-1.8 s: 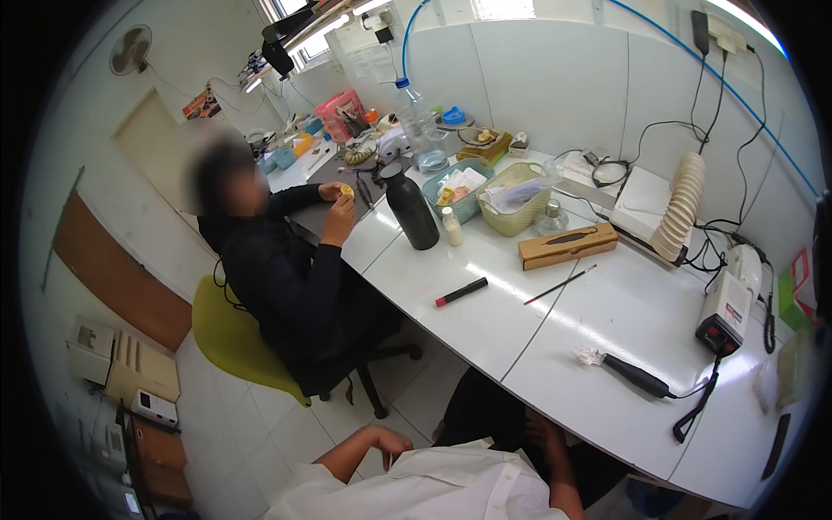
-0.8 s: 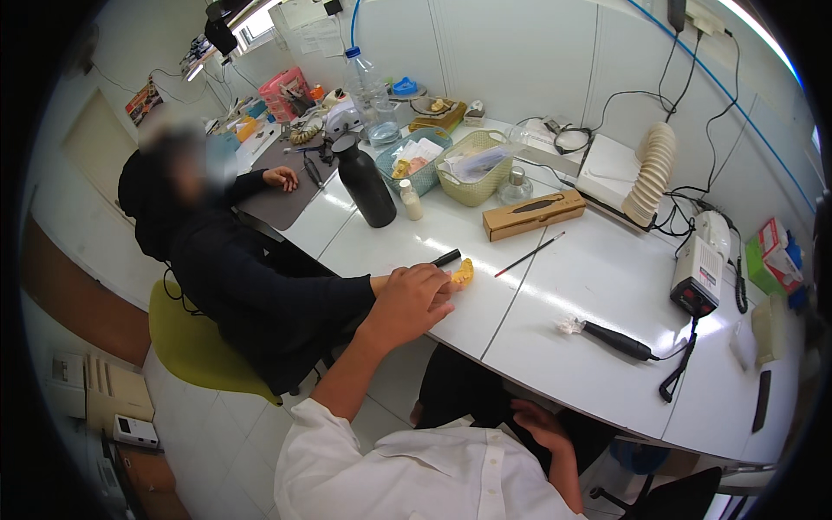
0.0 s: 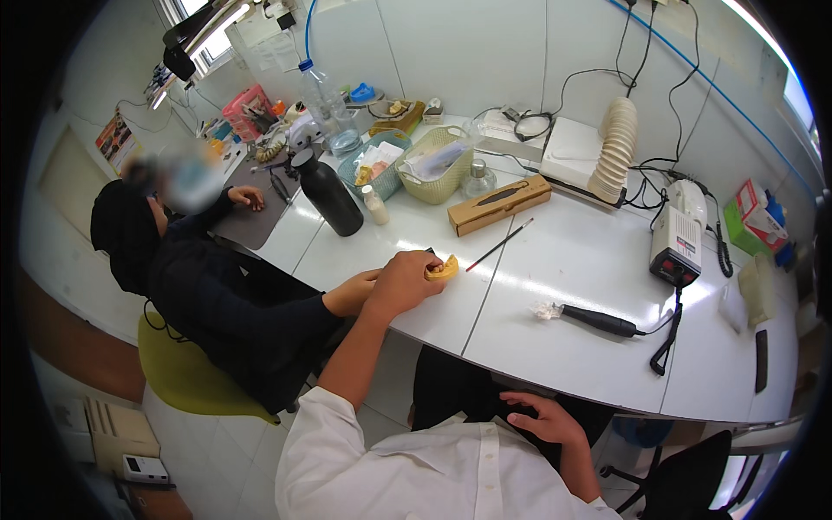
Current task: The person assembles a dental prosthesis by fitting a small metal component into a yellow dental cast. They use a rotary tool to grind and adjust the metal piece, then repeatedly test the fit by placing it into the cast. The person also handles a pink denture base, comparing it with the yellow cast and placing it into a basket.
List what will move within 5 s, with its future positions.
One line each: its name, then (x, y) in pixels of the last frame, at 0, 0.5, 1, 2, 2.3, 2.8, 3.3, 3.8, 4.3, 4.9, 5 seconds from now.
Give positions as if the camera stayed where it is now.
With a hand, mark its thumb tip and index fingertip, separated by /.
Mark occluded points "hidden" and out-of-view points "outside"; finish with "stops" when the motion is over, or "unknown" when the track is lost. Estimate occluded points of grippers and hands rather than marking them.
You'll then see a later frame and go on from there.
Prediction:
yellow dental cast: (446, 270) (505, 288) (575, 271) (559, 269) (564, 278) (563, 274) (566, 268) (579, 273) (583, 269) (590, 263) (592, 263)
left hand: (441, 283)/(436, 266) (499, 306)/(501, 280) (573, 286)/(579, 260) (554, 255)/(568, 262) (564, 274)/(560, 284) (563, 274)/(555, 284) (566, 270)/(559, 282) (574, 278)/(579, 266) (571, 276)/(578, 265) (570, 290)/(580, 267) (571, 286)/(582, 263)
right hand: (509, 419)/(504, 397) (540, 431)/(525, 400) (580, 284)/(588, 252) (575, 290)/(586, 250) (569, 293)/(575, 262) (567, 293)/(574, 270) (568, 293)/(576, 265) (598, 269)/(594, 259) (602, 262)/(595, 259) (593, 284)/(594, 269) (593, 283)/(593, 267)

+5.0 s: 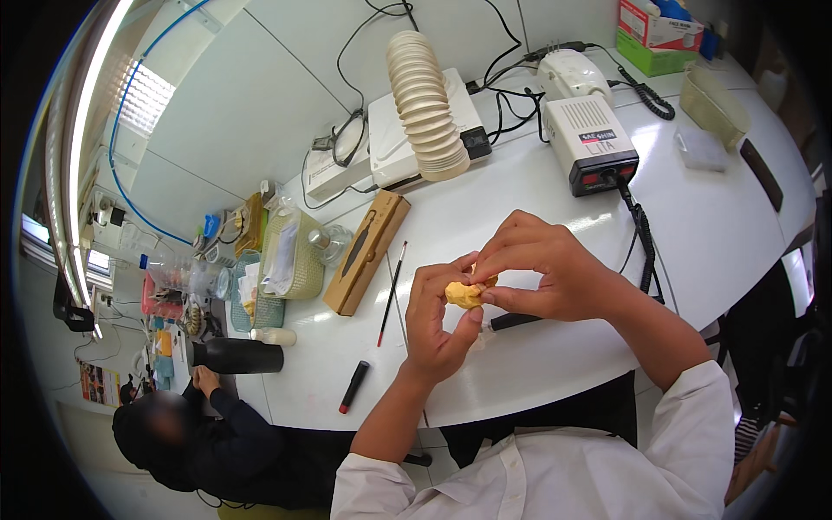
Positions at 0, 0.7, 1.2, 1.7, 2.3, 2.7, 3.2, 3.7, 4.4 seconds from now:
yellow dental cast: (464, 295) (466, 307) (470, 310) (462, 272) (452, 260) stops
small tooth-colored dental crown: (478, 289) hidden hidden (504, 291) (486, 287) (467, 298) (435, 304) (474, 321) (475, 325)
black rotary tool handpiece: (516, 320) (516, 320) (516, 320) (516, 320) (516, 320) (516, 320) (516, 290) (508, 301) (504, 311)
left hand: (477, 308)/(470, 277) (443, 281)/(484, 256) (448, 283)/(491, 269) (463, 277)/(460, 243) (457, 276)/(455, 262) (456, 288)/(459, 270) (430, 314)/(430, 298) (482, 339)/(460, 318) (484, 343)/(462, 327)
right hand: (492, 300)/(479, 283) (496, 297)/(480, 282) (504, 297)/(488, 292) (506, 301)/(499, 284) (494, 297)/(479, 282) (484, 298)/(470, 277) (527, 304)/(525, 289) (488, 325)/(512, 295) (490, 326)/(519, 305)

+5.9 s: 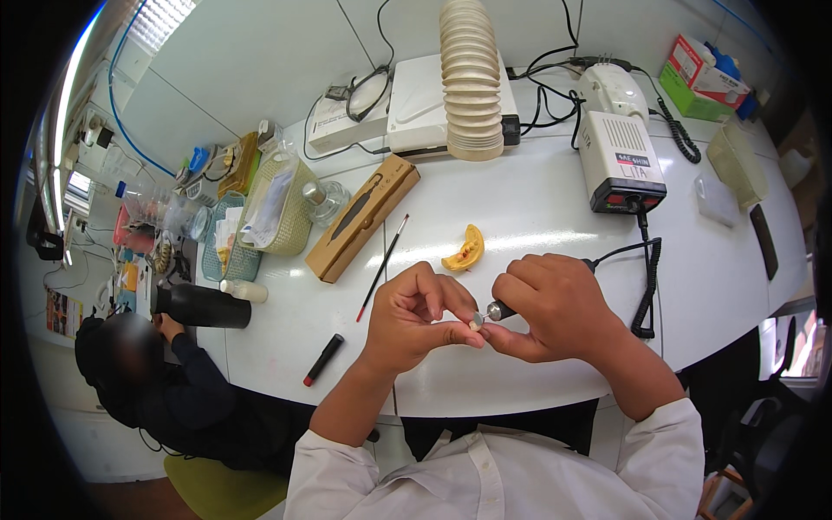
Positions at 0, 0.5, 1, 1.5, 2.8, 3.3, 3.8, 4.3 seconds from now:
left hand: (479, 338)/(427, 312) (478, 340)/(429, 318) (478, 343)/(430, 320) (481, 343)/(431, 324) (481, 344)/(431, 325) (482, 345)/(434, 329) (484, 349)/(436, 334) (485, 349)/(440, 334)

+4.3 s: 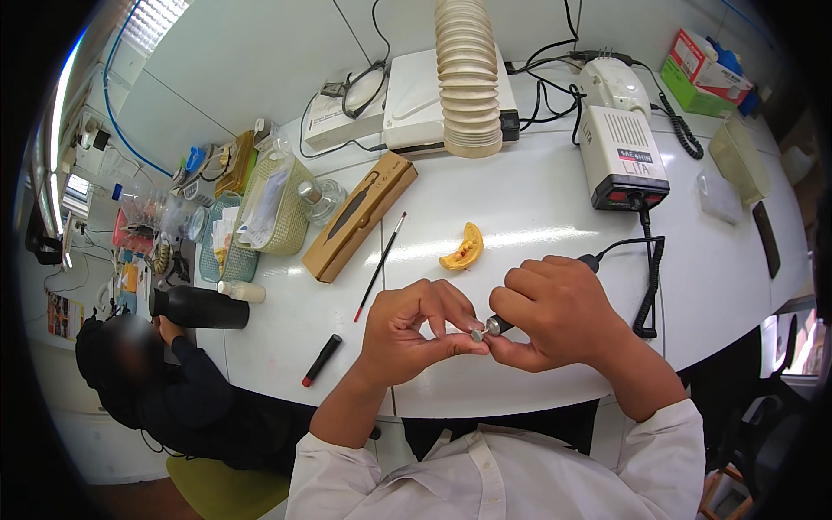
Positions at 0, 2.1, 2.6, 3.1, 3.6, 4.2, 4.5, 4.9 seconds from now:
small tooth-colored dental crown: (473, 334) (462, 319) (475, 309) (477, 314) (481, 312) (477, 318) stops
black rotary tool handpiece: (501, 324) (516, 301) (517, 300) (511, 303) (515, 299) (512, 304) stops
left hand: (484, 351)/(437, 337) (473, 338)/(465, 315) (468, 311)/(470, 306) (466, 324)/(467, 301) (468, 317)/(471, 304) (473, 330)/(466, 312) (473, 337)/(461, 316) (476, 336)/(461, 319)
right hand: (494, 333)/(515, 315) (490, 328)/(523, 295) (493, 313)/(533, 297) (491, 318)/(528, 300) (489, 318)/(529, 292) (493, 320)/(533, 299) (495, 321)/(529, 303) (494, 323)/(525, 305)

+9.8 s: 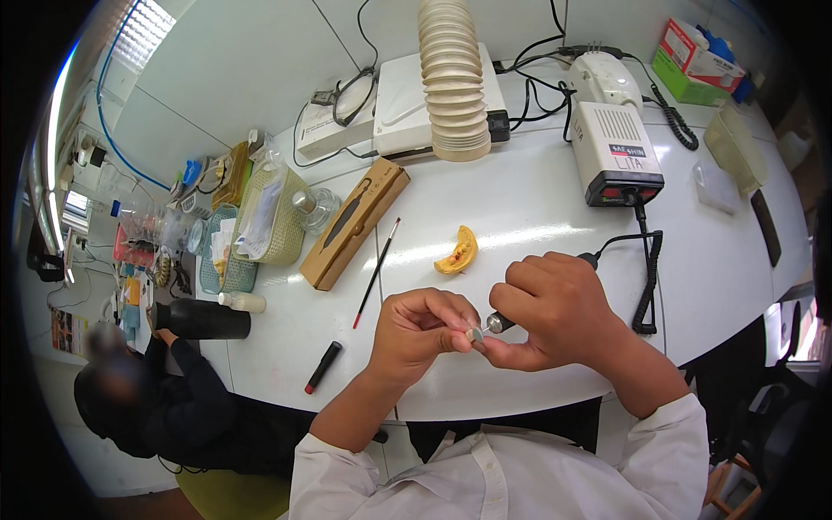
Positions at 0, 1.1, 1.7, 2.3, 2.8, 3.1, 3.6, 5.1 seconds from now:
small tooth-colored dental crown: (469, 334) (468, 334) (470, 326) (463, 318) (465, 339) stops
black rotary tool handpiece: (502, 321) (497, 319) (503, 309) (508, 305) (504, 320) (500, 328) stops
left hand: (467, 344)/(455, 331) (467, 343)/(455, 329) (464, 334)/(460, 316) (460, 325)/(456, 315) (467, 360)/(449, 330) (471, 367)/(451, 336) (472, 362)/(453, 339) (467, 358)/(451, 336)

